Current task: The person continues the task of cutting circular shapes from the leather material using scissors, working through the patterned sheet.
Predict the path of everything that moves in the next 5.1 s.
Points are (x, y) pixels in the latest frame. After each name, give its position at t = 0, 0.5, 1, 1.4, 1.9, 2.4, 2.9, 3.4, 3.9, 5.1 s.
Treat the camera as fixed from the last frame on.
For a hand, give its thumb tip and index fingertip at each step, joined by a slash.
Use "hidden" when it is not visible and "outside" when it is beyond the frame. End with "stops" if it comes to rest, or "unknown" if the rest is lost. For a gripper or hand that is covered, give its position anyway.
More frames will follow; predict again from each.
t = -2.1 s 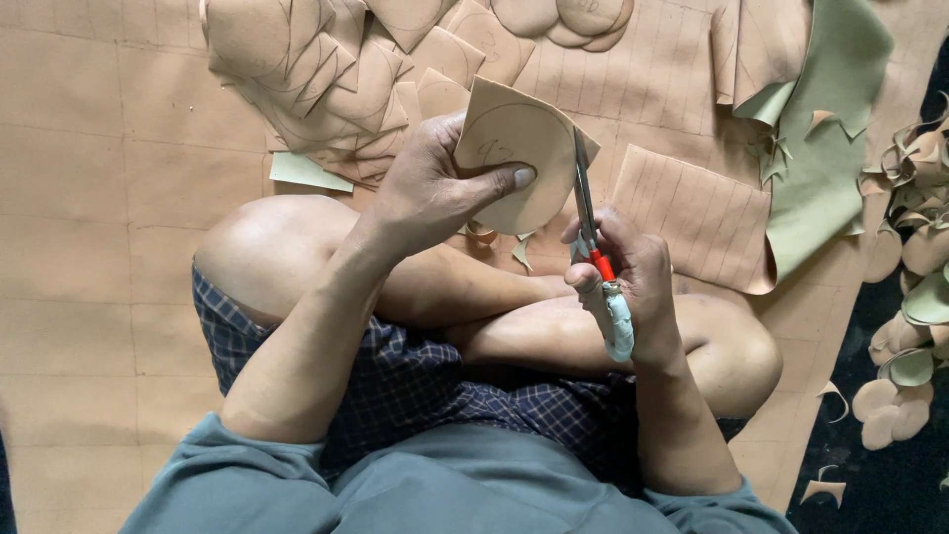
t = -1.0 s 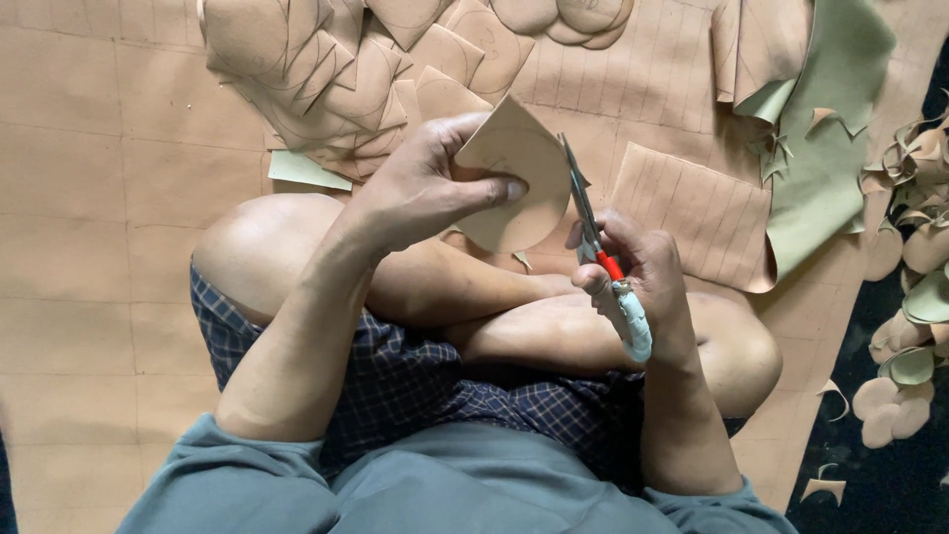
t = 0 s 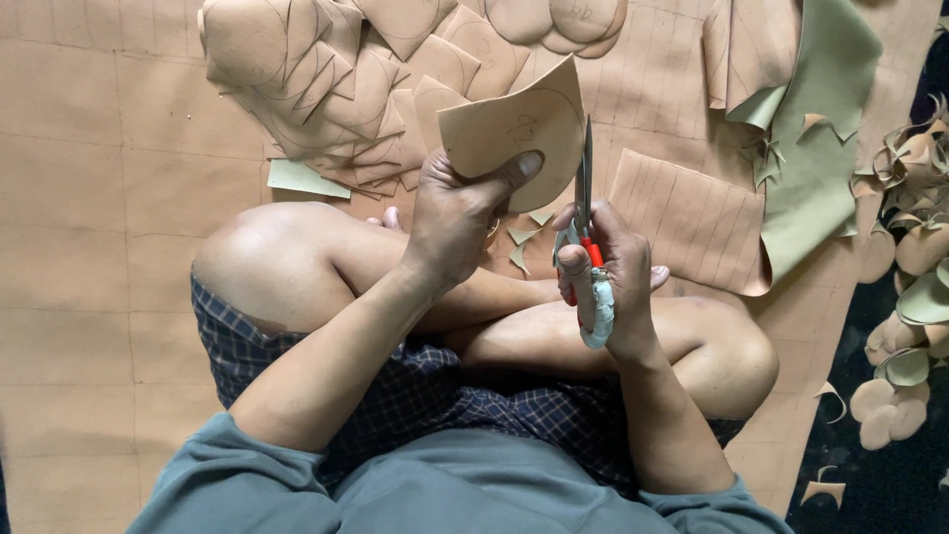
red-handled scissors: (581, 230) (590, 231) (594, 234) (594, 237) (596, 240) (595, 244) (590, 245) (590, 250) (600, 262) (570, 242)
tan leather piece marked 42: (519, 136) (530, 145) (532, 147) (532, 152) (534, 163) (527, 168) (523, 183) (519, 192) (509, 199) (516, 172)
left hand: (551, 152)/(529, 148) (554, 168)/(542, 146) (542, 175)/(538, 153) (533, 186)/(530, 159) (537, 190)/(537, 163) (527, 195)/(529, 167) (514, 204)/(524, 184) (502, 220)/(526, 197) (500, 221)/(529, 180) (535, 166)/(509, 147)
right hand: (563, 252)/(555, 230) (575, 251)/(561, 226) (574, 250)/(563, 230) (569, 259)/(566, 238) (574, 262)/(568, 240) (569, 272)/(569, 240) (565, 273)/(567, 241) (563, 285)/(571, 251) (572, 281)/(579, 264) (552, 263)/(548, 238)

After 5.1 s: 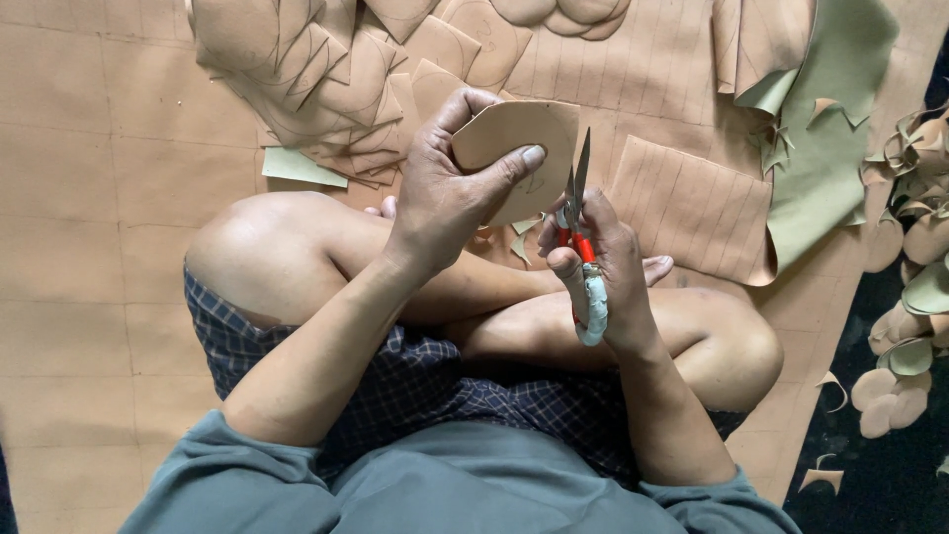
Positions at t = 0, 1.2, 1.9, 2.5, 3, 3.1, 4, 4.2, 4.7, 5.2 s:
red-handled scissors: (575, 230) (572, 237) (584, 249) (586, 250) (589, 259) (594, 260) (637, 208) (636, 199) (725, 171) (686, 169)
tan leather piece marked 42: (519, 157) (511, 169) (507, 181) (504, 196) (498, 205) (498, 205) (505, 179) (508, 201) (569, 3) outside
tan leather piece with traced circle: (436, 86) (436, 86) (436, 86) (436, 86) (436, 86) (436, 86) (436, 86) (436, 86) (472, 123) (511, 163)
left hand: (539, 151)/(511, 130) (537, 165)/(507, 139) (534, 182)/(507, 155) (529, 202)/(517, 169) (527, 212)/(518, 177) (528, 213)/(518, 176) (508, 178)/(515, 151) (506, 187)/(514, 167) outside (404, 126)/(407, 88)
right hand: (556, 252)/(552, 226) (562, 263)/(550, 230) (560, 260)/(561, 245) (562, 278)/(564, 248) (559, 286)/(567, 255) (568, 288)/(567, 259) (604, 208)/(606, 199) (596, 195)/(610, 181) (698, 153)/(689, 158) (659, 156)/(657, 157)

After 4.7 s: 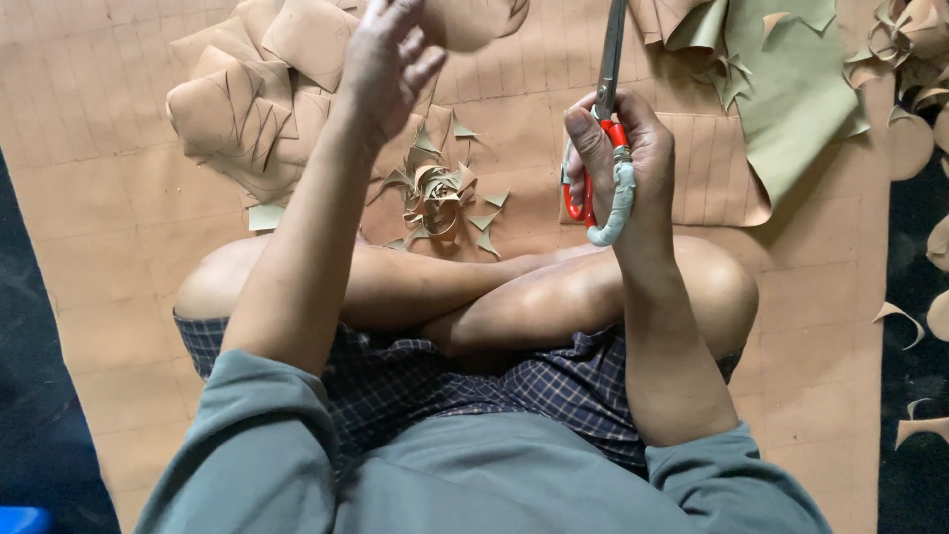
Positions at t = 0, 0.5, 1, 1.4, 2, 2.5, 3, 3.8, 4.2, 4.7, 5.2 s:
red-handled scissors: (605, 116) (578, 124) (526, 168) (567, 167) (513, 202) (521, 202) (514, 208) (513, 217) (514, 224) (517, 232) (520, 236)
tan leather piece marked 42: (452, 15) outside outside outside outside hidden hidden hidden hidden hidden hidden
tan leather piece with traced circle: (390, 140) (420, 163) (458, 190) (470, 182) (397, 138) (405, 148) (396, 160) (393, 184) (390, 196) (388, 209) (386, 219)
left hand: (435, 3)/outside (379, 158)/(374, 125) (467, 193)/(459, 151) (498, 184)/(492, 153) (454, 150)/(436, 122) (462, 166)/(449, 137) (456, 174)/(446, 147) (451, 201)/(450, 176) (445, 212)/(445, 185) (431, 224)/(447, 198) (427, 230)/(449, 211)
right hand: (569, 107)/(575, 114) (545, 120)/(553, 122) (491, 194)/(502, 149) (527, 174)/(549, 153) (490, 219)/(495, 190) (491, 220)/(511, 203) (483, 225)/(501, 203) (482, 248)/(497, 216) (483, 255)/(498, 223) (491, 267)/(504, 230) (494, 274)/(507, 239)

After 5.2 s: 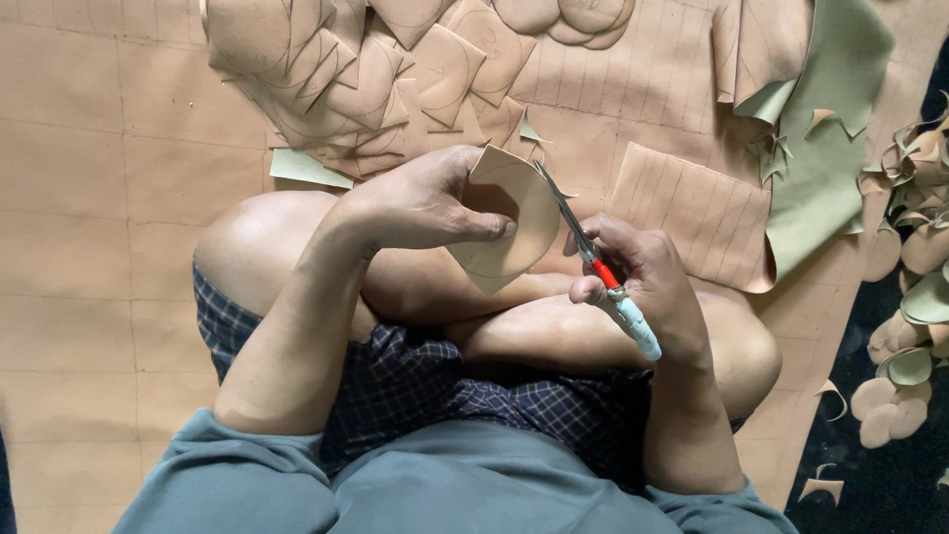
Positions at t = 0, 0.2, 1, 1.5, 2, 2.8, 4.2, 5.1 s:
red-handled scissors: (593, 258) (597, 259) (648, 205) (614, 200) (581, 221) (585, 223) (587, 236) (581, 242)
tan leather piece with traced circle: (503, 217) (504, 217) (561, 196) (537, 149) (523, 143) (532, 149) (522, 153) (514, 166)
left hand: (504, 230)/(531, 214) (504, 230)/(529, 217) (538, 171)/(543, 149) (564, 160)/(540, 127) (557, 155)/(531, 128) (551, 154)/(533, 123) (542, 166)/(527, 141) (537, 152)/(532, 150)
right hand: (561, 291)/(571, 255) (564, 290)/(576, 260) (594, 218)/(618, 193) (596, 206)/(592, 184) (563, 237)/(562, 208) (563, 228)/(571, 225) (573, 248)/(566, 234) (558, 251)/(562, 241)

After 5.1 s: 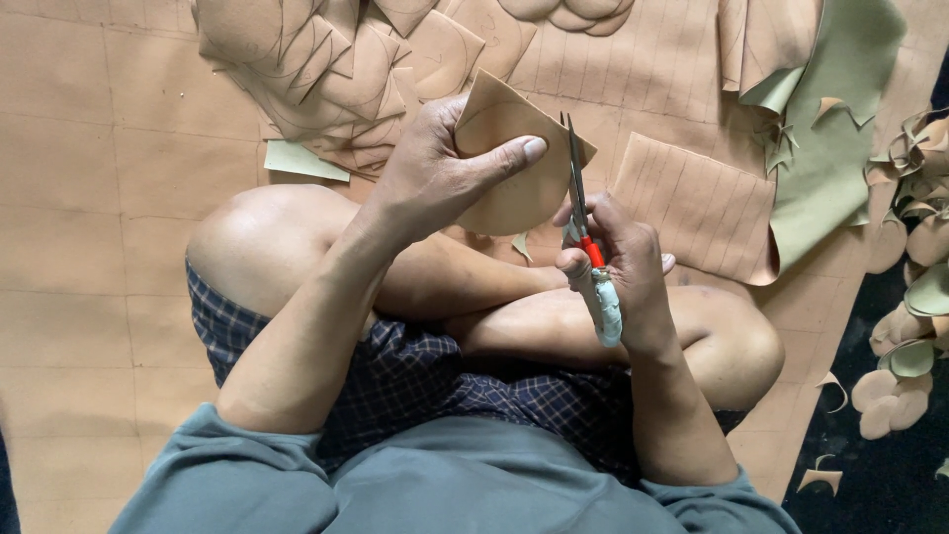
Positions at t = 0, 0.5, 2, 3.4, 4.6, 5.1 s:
red-handled scissors: (583, 234) (582, 240) (588, 253) (602, 204) (584, 213) (587, 220)
tan leather piece with traced circle: (515, 156) (511, 165) (495, 187) (547, 126) (536, 130) (532, 124)
left hand: (538, 141)/(533, 140) (536, 155)/(530, 151) (525, 185)/(517, 176) (575, 154)/(559, 128) (562, 147)/(541, 127) (556, 153)/(538, 125)
right hand: (560, 244)/(564, 234) (551, 247)/(562, 236) (560, 273)/(564, 250) (579, 212)/(581, 191) (564, 241)/(558, 201) (566, 246)/(556, 211)

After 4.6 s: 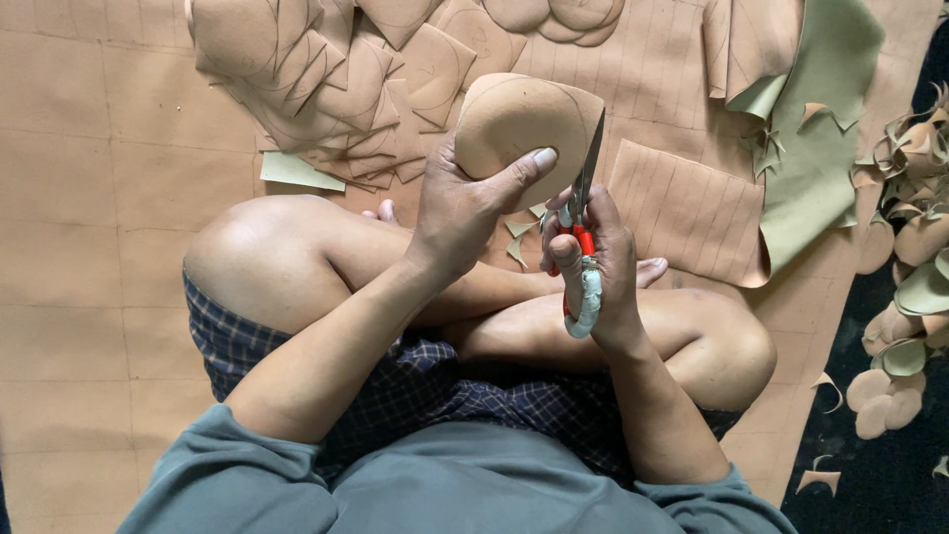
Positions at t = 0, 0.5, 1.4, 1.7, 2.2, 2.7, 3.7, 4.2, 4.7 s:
red-handled scissors: (577, 218) (579, 224) (589, 228) (591, 237) (594, 240) (604, 251) (625, 229) (593, 220) (577, 244)
tan leather piece with traced circle: (528, 138) (524, 133) (531, 146) (521, 146) (523, 165) (518, 172) (526, 204) (532, 178) (523, 179)
left hand: (554, 154)/(533, 136) (548, 160)/(530, 134) (542, 183)/(535, 140) (537, 195)/(533, 149) (534, 209)/(538, 165) (526, 220)/(533, 178) (527, 235)/(545, 190) (547, 169)/(521, 166) (533, 164)/(509, 164)
right hand: (557, 246)/(551, 207) (559, 250)/(549, 216) (569, 263)/(559, 222) (571, 270)/(564, 231) (573, 279)/(567, 234) (582, 287)/(573, 245) (580, 251)/(584, 224) (584, 253)/(563, 219) (560, 273)/(554, 242)

